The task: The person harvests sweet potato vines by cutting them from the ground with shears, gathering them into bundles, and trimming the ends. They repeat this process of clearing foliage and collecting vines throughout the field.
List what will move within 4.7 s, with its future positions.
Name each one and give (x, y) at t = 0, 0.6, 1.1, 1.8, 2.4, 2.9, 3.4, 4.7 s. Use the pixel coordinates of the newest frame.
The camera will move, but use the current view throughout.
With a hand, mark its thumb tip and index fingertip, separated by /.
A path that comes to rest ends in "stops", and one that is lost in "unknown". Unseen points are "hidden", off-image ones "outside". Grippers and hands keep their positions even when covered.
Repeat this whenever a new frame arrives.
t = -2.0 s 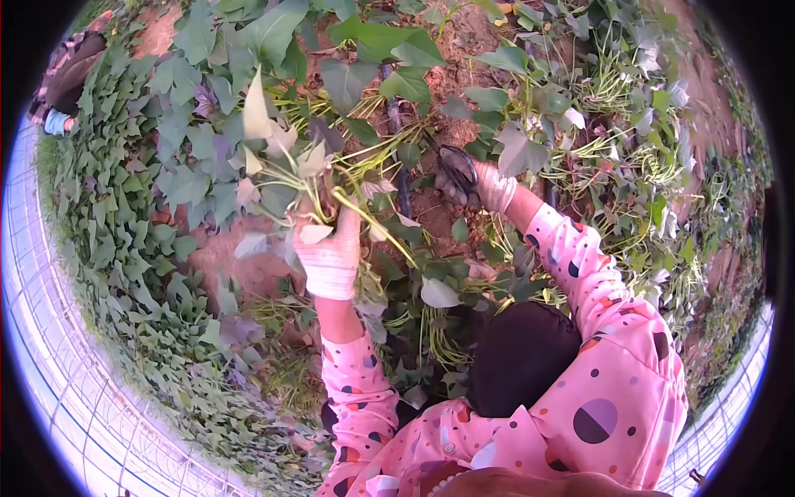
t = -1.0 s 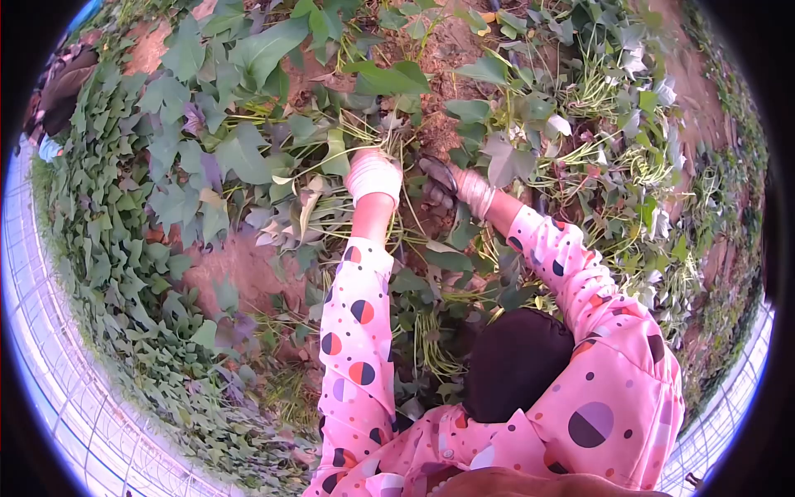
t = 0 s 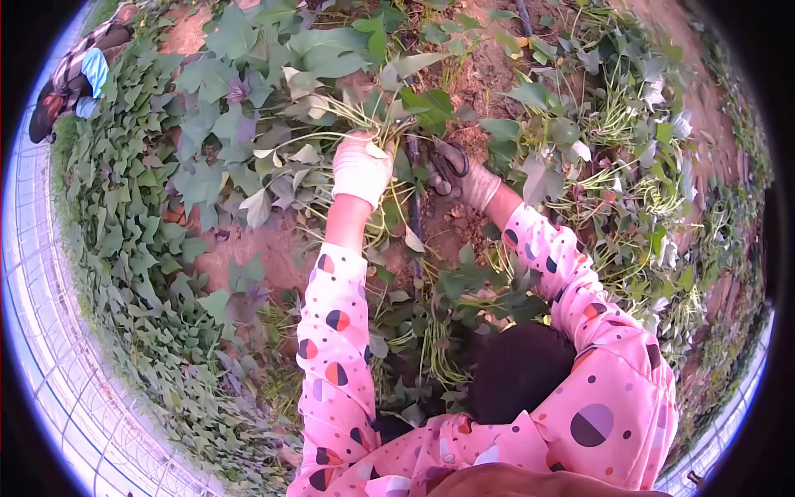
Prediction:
black metal shears: (445, 154) (450, 156) (447, 195) (393, 146) (391, 159) (383, 158) (384, 165) (353, 198)
large bundle of sweet potato vines: (348, 137) (371, 141) (310, 277) (313, 119) (298, 132) (296, 160) (301, 163) (266, 375)
left hand: (379, 140)/(373, 136) (412, 159)/(403, 157) (289, 303)/(284, 299) (330, 133)/(330, 128) (324, 144)/(317, 139) (328, 171)/(322, 166) (337, 174)/(326, 176) (250, 383)/(244, 373)
right hand: (442, 144)/(430, 159) (444, 151)/(434, 161) (445, 185)/(443, 215) (392, 136)/(380, 165) (380, 147)/(383, 170) (370, 150)/(379, 173) (371, 157)/(381, 178) (344, 217)/(353, 227)

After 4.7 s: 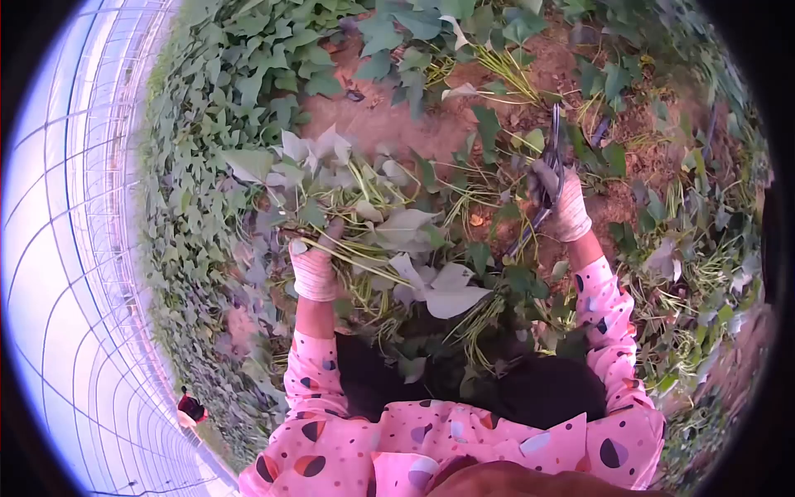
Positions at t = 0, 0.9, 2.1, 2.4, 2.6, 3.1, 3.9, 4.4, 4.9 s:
black metal shears: (554, 155) (236, 473) (256, 447) (257, 448) (261, 447) (267, 443) (260, 450) (264, 429) (271, 430)
large bundle of sweet potato vines: (354, 230) (269, 455) (275, 442) (279, 444) (285, 428) (305, 407) (285, 455) (292, 418) (297, 418)
left hand: (332, 225)/(329, 212) (254, 460)/(251, 435) (270, 453)/(261, 424) (281, 442)/(275, 445) (279, 429)/(270, 416) (292, 406)/(287, 397) (277, 458)/(274, 446) (285, 418)/(272, 408) (321, 444)/(318, 413)
right hand: (537, 162)/(532, 174) (265, 488)/(253, 461) (253, 451)/(255, 433) (258, 450)/(258, 432) (264, 455)/(270, 438) (274, 452)/(280, 434) (267, 456)/(271, 431) (271, 441)/(279, 414) (282, 440)/(292, 424)

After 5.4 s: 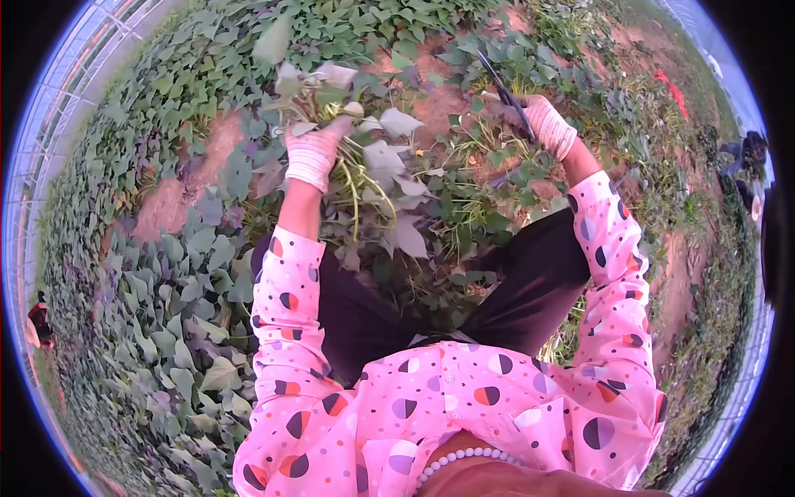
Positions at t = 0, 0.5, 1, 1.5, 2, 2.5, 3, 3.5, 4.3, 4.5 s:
black metal shears: (509, 99) (609, 105) (535, 120) (513, 91) (511, 97) (498, 91) (495, 94) (480, 73) (507, 93) (518, 93)
large bundle of sweet potato vines: (342, 137) (361, 145) (394, 178) (381, 190) (383, 186) (387, 179) (390, 176) (388, 174) (406, 126) (405, 141)
left hand: (331, 137)/(340, 126) (370, 125)/(360, 129) (396, 157)/(378, 165) (387, 171)/(373, 167) (386, 168)/(373, 166) (394, 159)/(371, 167) (396, 161)/(382, 165) (384, 165)/(386, 160) (420, 136)/(403, 128) (421, 148)/(399, 144)
right hand: (496, 109)/(500, 118) (595, 99)/(590, 111) (527, 112)/(530, 130) (509, 85)/(512, 92) (504, 90)/(508, 104) (496, 82)/(494, 90) (490, 88)/(489, 93) (476, 70)/(478, 76) (510, 82)/(500, 95) (518, 84)/(509, 98)

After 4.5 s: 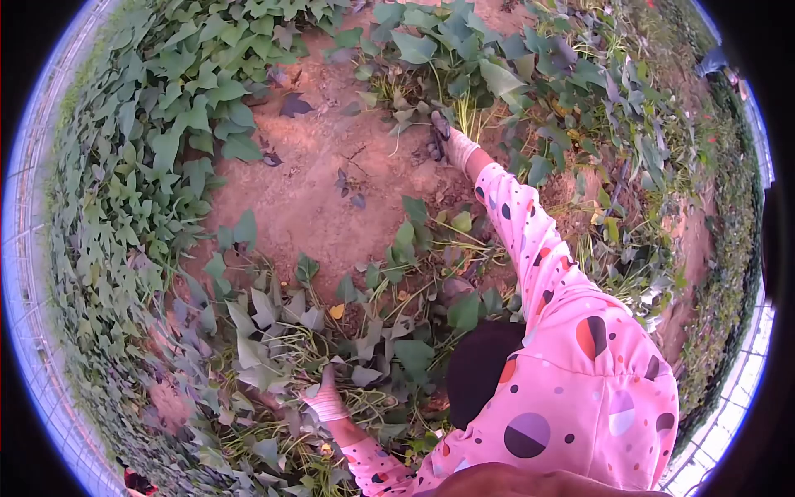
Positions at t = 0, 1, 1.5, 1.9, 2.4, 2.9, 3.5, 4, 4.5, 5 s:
black metal shears: (440, 127) (419, 127) (418, 118) (414, 133) (421, 131) (408, 99) (408, 114) (458, 113) (418, 107) (412, 116)
large bundle of sweet potato vines: (304, 360) (317, 344) (320, 342) (321, 341) (324, 339) (326, 335) (327, 344) (338, 367) (338, 352) (341, 347)
left hand: (326, 368)/(301, 362) (335, 355)/(321, 347) (335, 354)/(323, 346) (328, 356)/(327, 344) (328, 351)/(330, 338) (336, 345)/(334, 335) (339, 360)/(334, 346) (373, 377)/(345, 367) (357, 362)/(349, 350) (351, 362)/(353, 346)
right hand: (435, 113)/(429, 140) (408, 111)/(408, 134) (402, 111)/(411, 127) (409, 117)/(411, 137) (411, 126)/(422, 128) (421, 101)/(422, 98) (422, 120)/(423, 114) (455, 119)/(461, 116) (423, 109)/(426, 103) (432, 115)/(428, 112)

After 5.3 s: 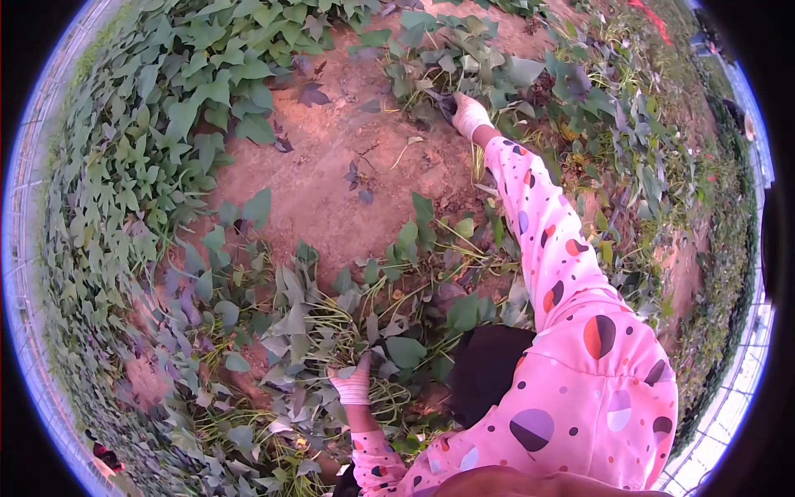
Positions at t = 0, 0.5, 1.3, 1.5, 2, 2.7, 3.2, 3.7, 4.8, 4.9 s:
black metal shears: (446, 106) (520, 90) (487, 90) (558, 93) hidden outside outside (570, 412) (648, 188) (608, 183)
large bundle of sweet potato vines: (330, 342) (340, 344) (334, 334) (328, 336) (275, 426) outside (319, 493) hidden (143, 414) (190, 286)
small bunch of sweet potato vines: hidden (493, 73) (495, 74) (526, 81) (724, 368) hidden hidden hidden hidden hidden
left hand: (341, 358)/(345, 342) (339, 363)/(348, 348) (331, 354)/(342, 339) (336, 356)/(333, 342) (342, 477)/(319, 464) outside outside unknown
right hand: (452, 109)/(455, 103) (507, 93)/(508, 93) (475, 92)/(477, 92) (540, 91)/(538, 90) (741, 374)/(733, 340) outside outside (489, 474)/(456, 443) (639, 197)/(621, 192) (603, 193)/(587, 189)

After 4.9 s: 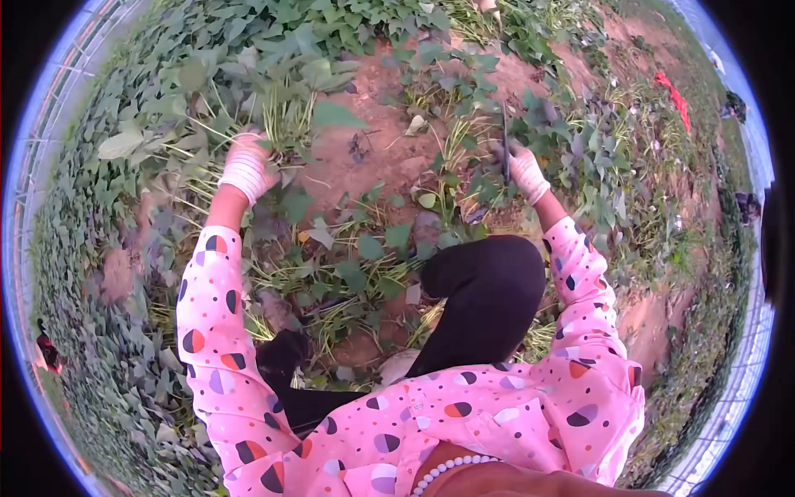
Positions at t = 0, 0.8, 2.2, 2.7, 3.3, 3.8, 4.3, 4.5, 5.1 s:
black metal shears: (506, 147) (439, 124) (439, 116) (442, 100) (461, 107) (450, 117) (542, 199) (543, 204) (528, 203)
large bundle of sweet potato vines: (242, 124) (311, 170) (316, 164) stops
small bunch of sweet potato vines: hidden (447, 80) (447, 80) (447, 78) (453, 86) (442, 116) (367, 201) (367, 193) (403, 192)
left hand: (275, 173)/(271, 148) (333, 204)/(332, 182) (366, 199)/(368, 187) (371, 206)/(372, 197) (372, 205)/(373, 196) (435, 161)/(433, 138) (345, 214)/(341, 207) (346, 204)/(349, 198) (394, 202)/(386, 193)
right hand: (494, 146)/(493, 153) (438, 114)/(431, 129) (439, 112)/(442, 122) (446, 107)/(448, 104) (460, 114)/(462, 110) (438, 134)/(436, 128) (538, 190)/(538, 197) (546, 193)/(538, 199) (529, 196)/(520, 202)

